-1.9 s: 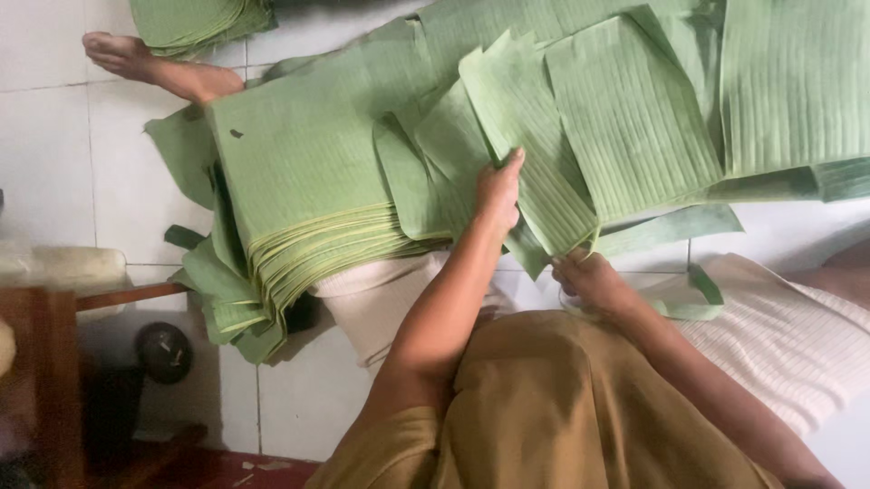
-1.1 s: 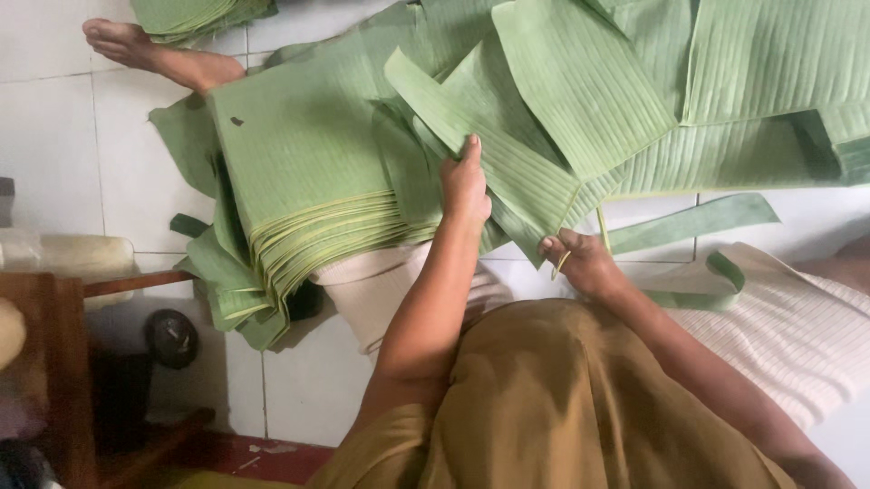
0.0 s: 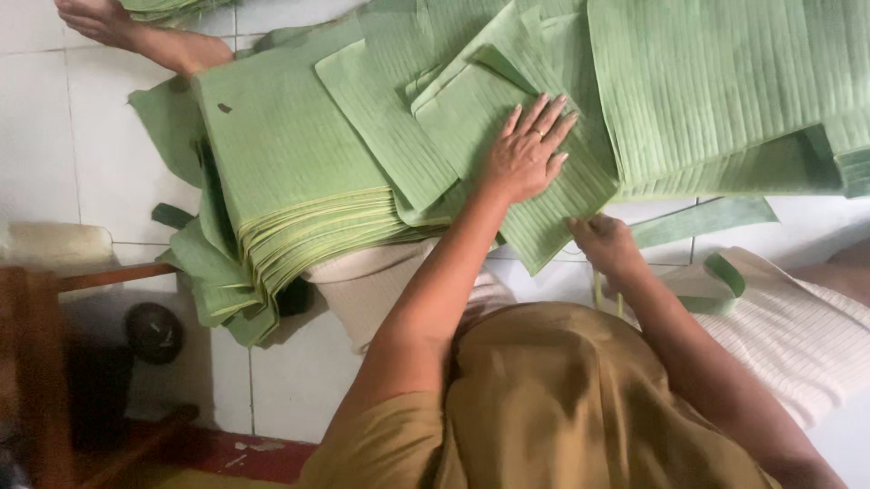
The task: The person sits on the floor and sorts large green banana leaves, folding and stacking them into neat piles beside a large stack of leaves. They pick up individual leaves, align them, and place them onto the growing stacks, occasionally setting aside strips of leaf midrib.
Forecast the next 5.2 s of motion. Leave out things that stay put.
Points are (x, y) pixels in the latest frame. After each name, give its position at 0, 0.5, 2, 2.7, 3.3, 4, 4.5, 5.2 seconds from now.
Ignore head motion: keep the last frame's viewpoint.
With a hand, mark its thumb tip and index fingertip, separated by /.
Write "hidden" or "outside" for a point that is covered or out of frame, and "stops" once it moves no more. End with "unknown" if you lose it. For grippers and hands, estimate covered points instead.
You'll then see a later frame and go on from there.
wide banana leaf sheet: (714, 79) (714, 79) (623, 123) (580, 102) (578, 93) (541, 143) (535, 151) (526, 146)
tapered leaf strip: (700, 220) (700, 220) (700, 220) (700, 220) (700, 220) (700, 220) (700, 220) (667, 219)
thin yellow midrib strip: (601, 285) (620, 250) (620, 250) (620, 250) (635, 245) (618, 222) (634, 258) (633, 249)
left hand: (565, 155)/(574, 110) (556, 152)/(557, 110) (525, 83)/(506, 43) (545, 142)/(547, 100) (575, 153)/(583, 134) (560, 122)/(558, 79) (550, 126)/(550, 88) (557, 132)/(564, 111)
right hand: (574, 224)/(579, 237) (546, 280)/(544, 289) (595, 287)/(584, 306) (744, 245)/(751, 239) (644, 142)/(642, 148) (589, 257)/(590, 265) (749, 251)/(748, 248) (616, 129)/(623, 129)

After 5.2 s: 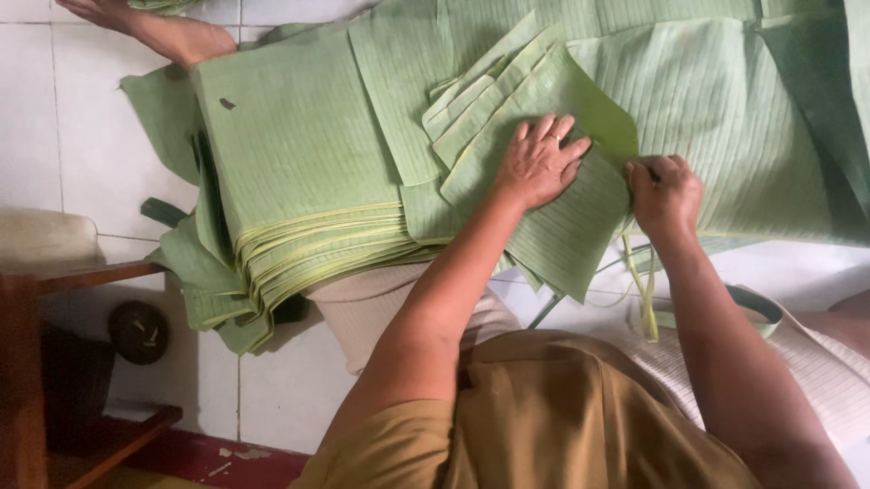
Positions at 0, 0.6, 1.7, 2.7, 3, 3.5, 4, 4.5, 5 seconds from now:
stack of square banana leaf pieces: (533, 170) (533, 170) (533, 170) (521, 183) (534, 206) (644, 177) (687, 125) (625, 176) (673, 203)
wide banana leaf sheet: (541, 174) (533, 196) (533, 196) hidden hidden hidden hidden hidden hidden
tapered leaf strip: (679, 268) (661, 269) hidden hidden hidden hidden hidden hidden hidden
thin yellow midrib strip: (643, 288) (644, 319) hidden hidden hidden hidden hidden hidden hidden
left hand: (575, 164)/(583, 143) (577, 164)/(575, 135) (581, 172)/(582, 133) (486, 234)/(457, 215) (491, 242)/(453, 216) (551, 217)/(542, 193) (547, 189)/(542, 164) (555, 213)/(545, 198) (564, 204)/(569, 169)
right hand: (636, 166)/(642, 166) (698, 291)/(703, 289) outside (561, 210)/(584, 204) (579, 220)/(579, 212) (671, 237)/(676, 219) (640, 202)/(649, 186) (637, 224)/(638, 215) (640, 212)/(651, 192)

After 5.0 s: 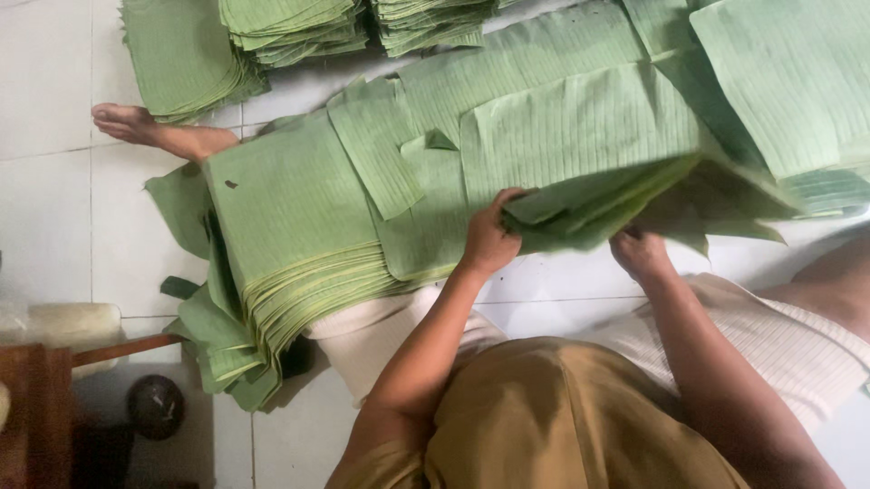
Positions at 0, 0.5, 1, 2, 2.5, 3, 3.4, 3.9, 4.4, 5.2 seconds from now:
narrow banana leaf piece: (377, 149) (377, 149) (369, 150) outside outside outside outside outside outside hidden
stack of square banana leaf pieces: (625, 201) (574, 190) (574, 187) (523, 184) (513, 186) (516, 189) (516, 190) (522, 191) (526, 194) (504, 155)
long banana leaf: (585, 129) (585, 129) (585, 129) (585, 129) (585, 129) (585, 129) (585, 129) (585, 129) (703, 158) (621, 151)
left hand: (528, 215)/(525, 186) (531, 251)/(524, 253) (533, 244)/(530, 232) (489, 236)/(482, 239) (479, 240)/(467, 248) (479, 244)/(473, 242) (481, 243)/(473, 247) (485, 243)/(478, 248) (488, 246)/(484, 245) (442, 222)/(437, 209)
right hand: (603, 216)/(607, 197) (614, 227)/(639, 200) (391, 194)/(413, 159) outside outside (852, 350)/outside (864, 365)/outside outside (817, 205)/(821, 198) (606, 258)/(601, 251)

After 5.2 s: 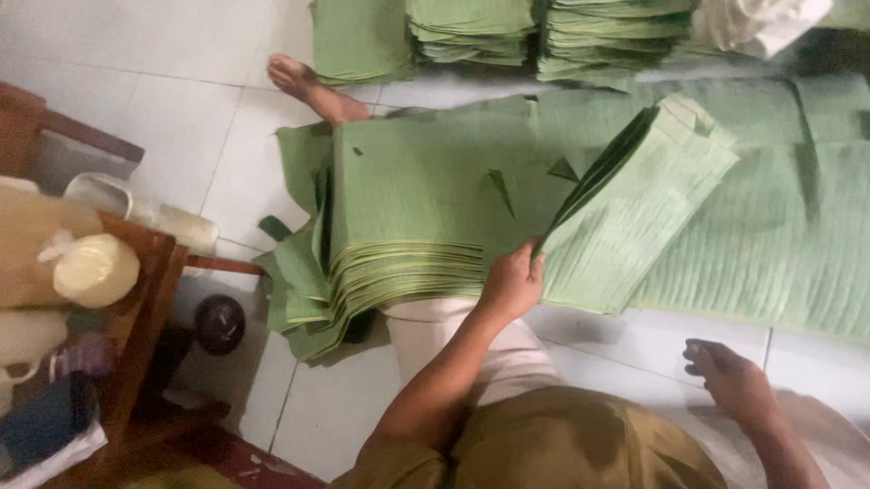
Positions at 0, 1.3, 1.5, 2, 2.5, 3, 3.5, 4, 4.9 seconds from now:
stack of square banana leaf pieces: (632, 211) (359, 32) stops
long banana leaf: (754, 244) (762, 238) (807, 225) (804, 215) (827, 242) (821, 233) (799, 235) (766, 250) (766, 250)
torn banana leaf piece: (571, 246) (571, 246) (571, 246) (621, 227) (594, 264) (610, 235) (571, 249) (511, 210) outside
left hand: (543, 256)/(540, 242) (346, 88)/(328, 82) (437, 160)/(423, 134) (590, 270)/(574, 264) (576, 264)/(592, 268) (547, 244)/(580, 242) (564, 249)/(568, 255) (485, 221)/(494, 207) (642, 249)/(658, 218)
right hand: (700, 351)/(694, 342) (764, 328)/(755, 330) (818, 327)/(797, 331) (660, 285)/(653, 288) (646, 316)/(642, 320) (629, 315)/(622, 325) (580, 344)/(573, 349) (581, 371)/(591, 343) outside

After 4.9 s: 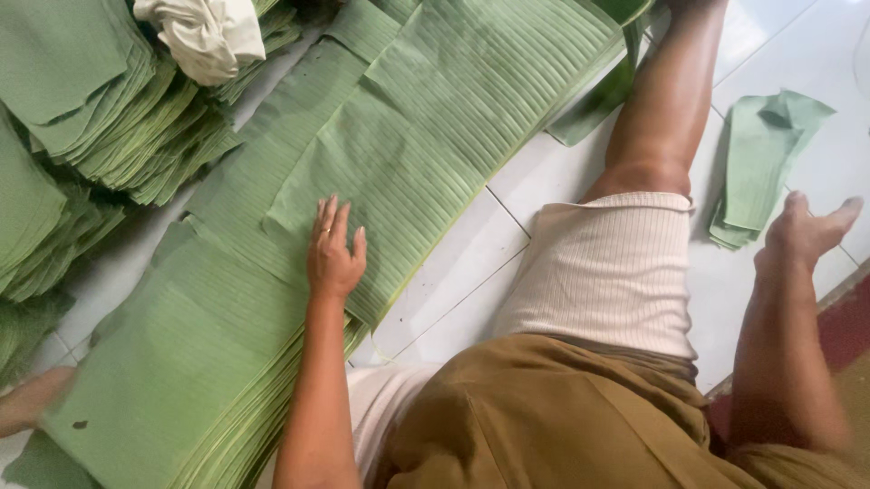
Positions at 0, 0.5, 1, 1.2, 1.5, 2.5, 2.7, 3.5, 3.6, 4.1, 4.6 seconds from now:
long banana leaf: (435, 149) (435, 149) (404, 152) (400, 151) (400, 151) (504, 119) (462, 143) (388, 167) (388, 167) (382, 164) (420, 192)
thin yellow midrib strip: hidden (431, 258) (459, 333) (506, 246) (515, 261) (517, 293) (475, 318) (524, 282) (524, 282) (491, 276) (509, 320)
left hand: (362, 228)/(345, 201) (388, 219)/(375, 189) (386, 219)/(368, 191) (387, 218)/(370, 190) (396, 220)/(396, 194) (381, 201)/(348, 162) (317, 189)/(281, 170) (384, 222)/(365, 191) (390, 219)/(385, 188) (403, 217)/(401, 192) (385, 210)/(351, 173)
right hand: (794, 187)/(842, 187) (436, 240)/(436, 250) (431, 323)/(435, 321) (552, 269)/(559, 264) (483, 219)/(486, 207) (548, 255)/(545, 271) (475, 290)/(479, 305) (552, 224)/(546, 196) (498, 200)/(501, 177) (461, 192)/(467, 195) (573, 242)/(561, 240)

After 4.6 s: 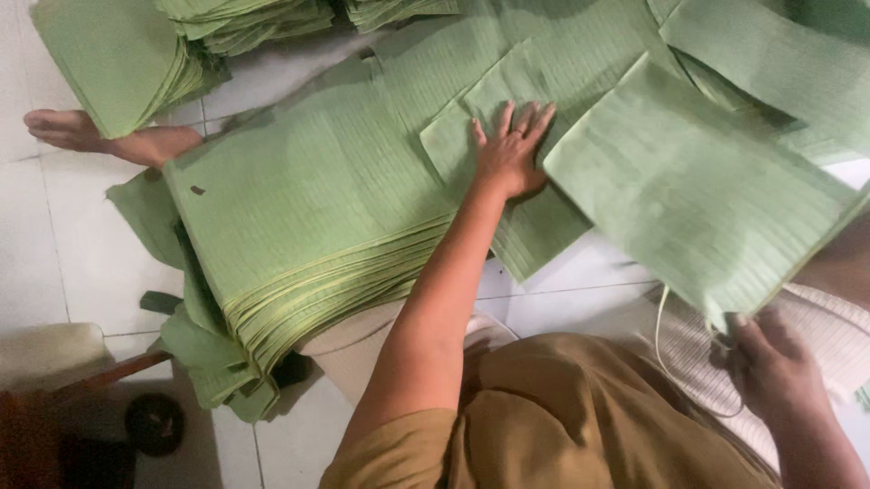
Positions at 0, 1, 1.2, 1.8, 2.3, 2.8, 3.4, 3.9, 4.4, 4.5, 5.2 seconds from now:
long banana leaf: (693, 183) (522, 184) stops
narrow banana leaf piece: hidden hidden hidden (594, 125) (669, 241) (545, 177) (492, 156) (512, 159) (547, 173) (544, 171) (418, 149)
thin yellow midrib strip: (666, 360) (617, 305) (617, 305) (617, 305) (617, 305) (617, 305) (617, 305) hidden hidden hidden hidden
left hand: (555, 166)/(546, 109) (544, 169)/(543, 130) (555, 183)/(573, 152) (573, 185)/(583, 155) (542, 114)/(532, 87) (519, 139)/(528, 146) (501, 170)/(505, 150) (511, 162)/(528, 154) (527, 148)/(539, 147) (519, 138)/(525, 143) (389, 156)/(403, 136)
right hand: (741, 316)/(724, 305) (765, 332)/(768, 321) (666, 245)/(674, 227) (681, 203)/(675, 209) (726, 225)/(732, 218) (596, 258)/(589, 253) (569, 226)/(579, 220) (689, 230)/(682, 230) (590, 268)/(583, 272) (594, 268)/(588, 267) (604, 284)/(616, 243)

